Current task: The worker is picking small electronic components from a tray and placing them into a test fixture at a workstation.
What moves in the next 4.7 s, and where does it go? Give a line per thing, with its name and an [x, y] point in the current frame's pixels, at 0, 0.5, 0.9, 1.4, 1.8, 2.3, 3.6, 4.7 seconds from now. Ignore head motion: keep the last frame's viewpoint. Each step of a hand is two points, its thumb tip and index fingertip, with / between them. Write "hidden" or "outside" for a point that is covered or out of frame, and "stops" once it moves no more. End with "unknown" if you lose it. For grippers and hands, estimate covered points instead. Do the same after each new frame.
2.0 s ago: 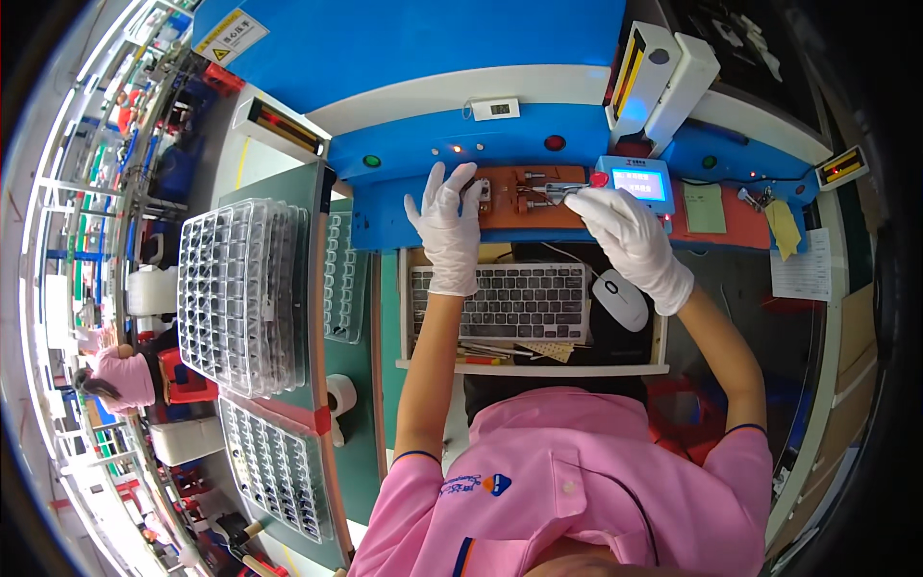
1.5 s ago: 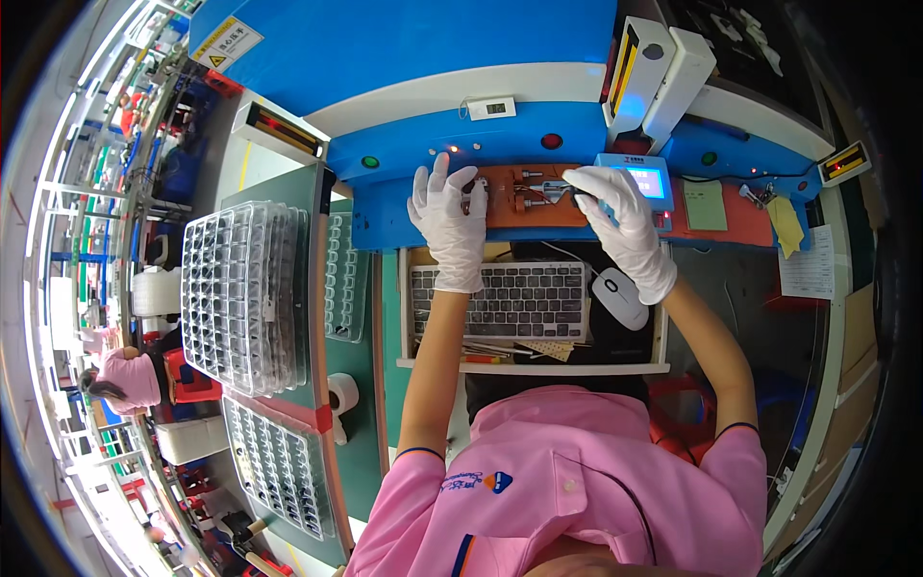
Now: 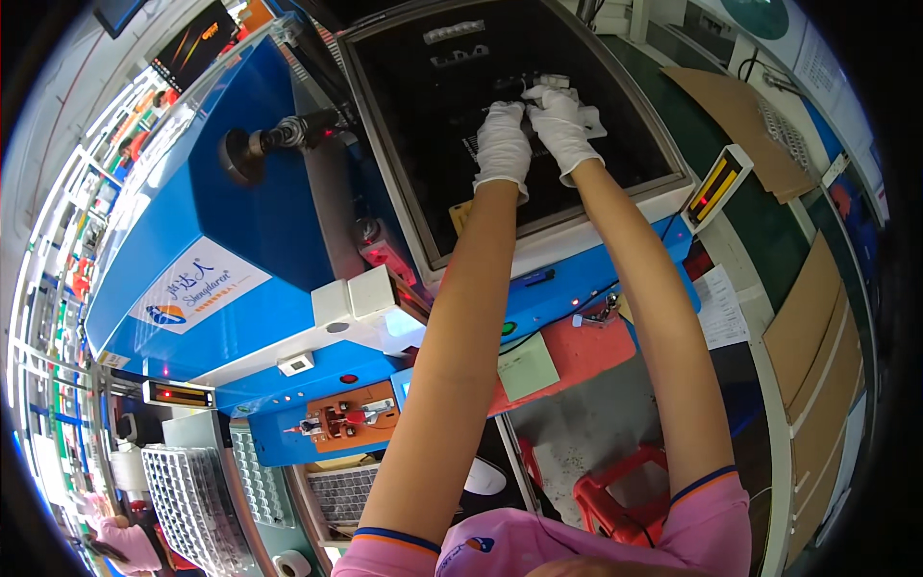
small black electronic component: [531, 101] [524, 117] [517, 133] [517, 133] [517, 133] hidden hidden hidden
small black electronic component: [312, 426] [312, 426] [312, 426] [312, 426] [312, 426] [312, 426] hidden [259, 231]
small black electronic component: hidden hidden hidden hidden hidden [331, 519] [315, 423] [314, 425]
left hand: [523, 121]/[523, 105] [531, 284]/[529, 247] [493, 369]/[503, 344] [508, 358]/[519, 337] [478, 442]/[475, 427] [345, 523]/[339, 509] [322, 414]/[310, 408] [248, 256]/[252, 237]
right hand: [531, 107]/[525, 95] [512, 121]/[503, 111] [558, 119]/[542, 72] [651, 263]/[677, 235] [588, 315]/[580, 307] [382, 422]/[341, 416] [367, 414]/[343, 409] [257, 221]/[251, 216]

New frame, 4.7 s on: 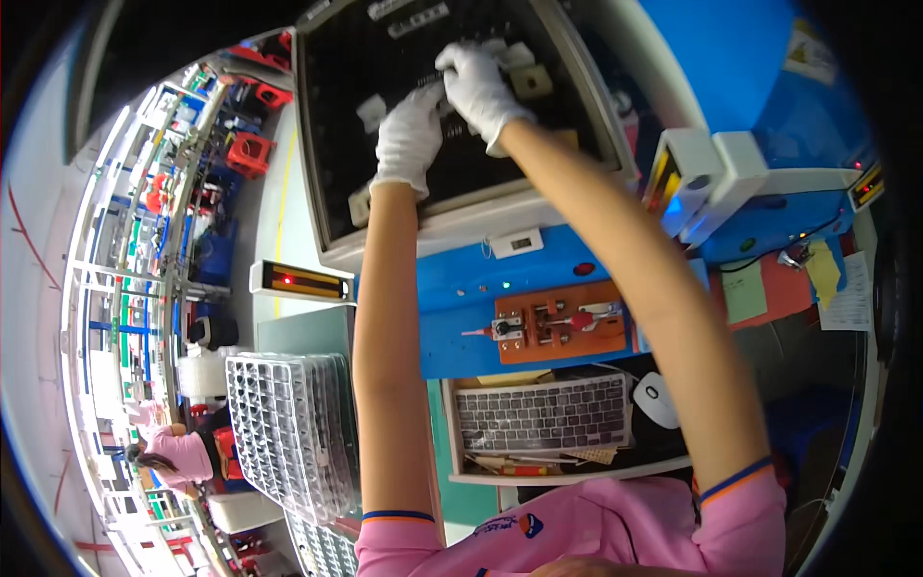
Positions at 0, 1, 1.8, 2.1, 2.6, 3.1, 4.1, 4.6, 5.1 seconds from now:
red-handled toggle clamp lever: [583, 319] [583, 319] [583, 319] [583, 319] [583, 319] [583, 319] [579, 302] [617, 289] [618, 292]
small black electronic component: [446, 74] hidden [408, 121] [408, 121] hidden hidden hidden hidden hidden
small black electronic component: [506, 329] [506, 329] [506, 329] [506, 329] [506, 329] [506, 329] [506, 329] [569, 328] [640, 326]
small black electronic component: hidden hidden [399, 327] [265, 495] [285, 502] hidden hidden hidden hidden
small black electronic component: hidden hidden hidden hidden hidden hidden hidden [427, 417] [502, 313]
left hand: [420, 106]/[427, 84] [413, 233]/[405, 225] [414, 317]/[410, 301] [275, 474]/[267, 458] [281, 488]/[283, 476] [260, 516]/[239, 505] [282, 540]/[273, 535] [437, 424]/[426, 400] [504, 311]/[496, 300]
right hand: [434, 69]/[425, 61] [442, 129]/[409, 97] [594, 242]/[584, 236] [591, 260]/[583, 256] [593, 260]/[585, 255] [596, 249]/[578, 237] [578, 306]/[565, 296] [504, 318]/[494, 313] [640, 321]/[632, 311]

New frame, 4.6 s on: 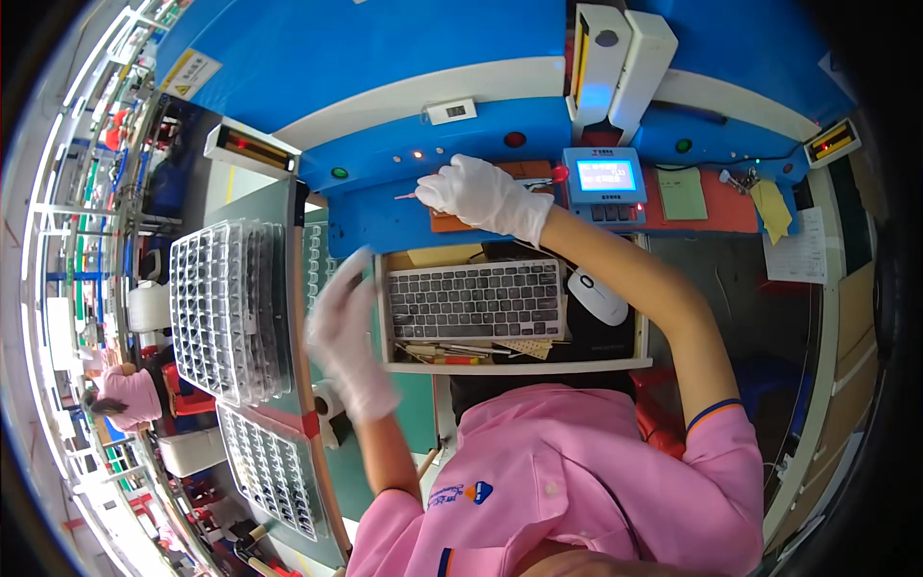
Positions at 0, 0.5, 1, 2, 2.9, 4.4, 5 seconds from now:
red-handled toggle clamp lever: [551, 177] [551, 178] [501, 192] stops
small black electronic component: hidden hidden hidden outside hidden [212, 268] [211, 234]
small black electronic component: [498, 192] [570, 195] [491, 193] [698, 0] hidden hidden hidden
small black electronic component: [356, 280] [438, 194] stops
left hand: [365, 283]/[356, 257] [440, 193]/[432, 176] [444, 188]/[432, 168] [694, 16]/outside [686, 186]/[690, 167] [218, 262]/[208, 243] [203, 235]/[208, 229]
right hand: [439, 196]/[430, 191] [570, 196]/[560, 179] [497, 196]/[479, 179] outside [694, 12]/outside [554, 340]/[541, 300] [517, 371]/[497, 344]

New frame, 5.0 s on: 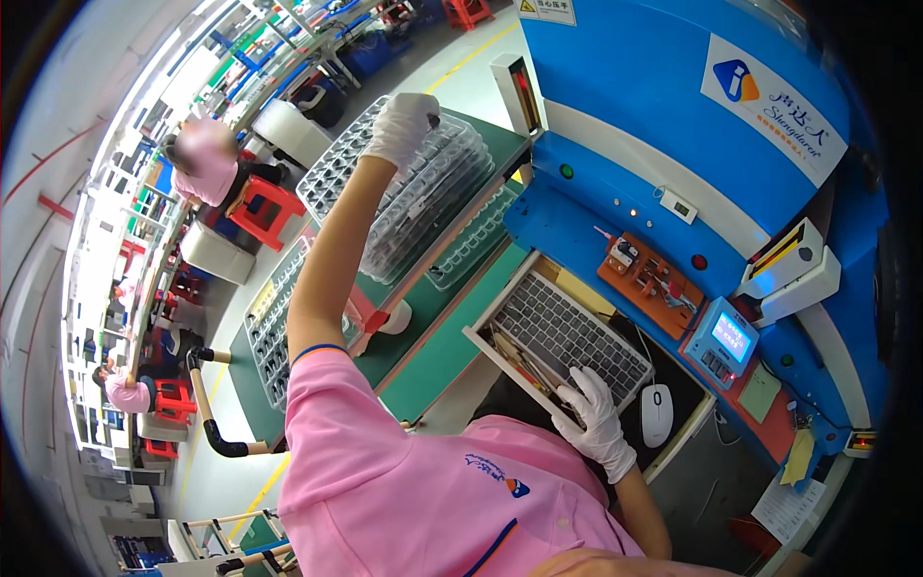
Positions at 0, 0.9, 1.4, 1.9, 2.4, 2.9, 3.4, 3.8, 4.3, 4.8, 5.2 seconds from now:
red-handled toggle clamp lever: [665, 290] [665, 290] [665, 290] [665, 290] [665, 290] [665, 290] [706, 309] [662, 284] [668, 296] stops
small black electronic component: hidden hidden hidden hidden hidden hidden hidden hidden hidden [684, 88] [667, 108]
small black electronic component: [623, 251] [623, 251] [623, 251] [623, 251] [623, 251] [674, 282] [726, 320] [656, 273] [687, 167] [696, 98] [694, 97]
small black electronic component: hidden hidden hidden hidden hidden [578, 251] [624, 250] stops
left hand: [427, 114]/[433, 114] [425, 125]/[428, 116] [264, 193]/[257, 166] [255, 335]/[251, 334] [244, 318]/[244, 303] [583, 261]/[582, 233] [630, 254]/[633, 236] [629, 251]/[636, 228] [686, 94]/[692, 74] [684, 85]/[688, 76] [699, 96]/[693, 86]
right hand: [557, 420]/[564, 389] [557, 421]/[560, 389] [558, 428]/[586, 368] [637, 315]/[647, 266] [689, 289]/[693, 262] [626, 251]/[627, 237] [719, 316]/[723, 299] [656, 280]/[656, 262] [700, 88]/[705, 76] [688, 94]/[691, 90] [692, 101]/[696, 89]

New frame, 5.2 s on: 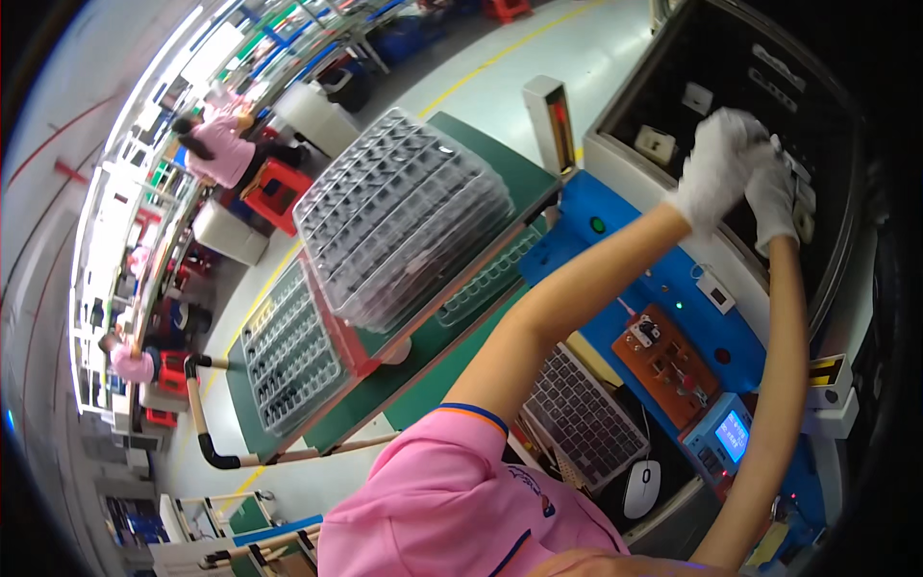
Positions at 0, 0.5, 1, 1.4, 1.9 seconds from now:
red-handled toggle clamp lever: [681, 378] [681, 378] [681, 378] [680, 357] [677, 362]
small black electronic component: [707, 151] [673, 190] [625, 241] [391, 137] [416, 150]
left hand: [752, 152]/[747, 138] [659, 247]/[656, 241] [615, 245]/[624, 236] [396, 144]/[401, 117] [407, 150]/[414, 144]
right hand: [735, 143]/[740, 127] [721, 341]/[737, 325] [691, 349]/[705, 330] [677, 364]/[686, 347] [666, 373]/[681, 351]

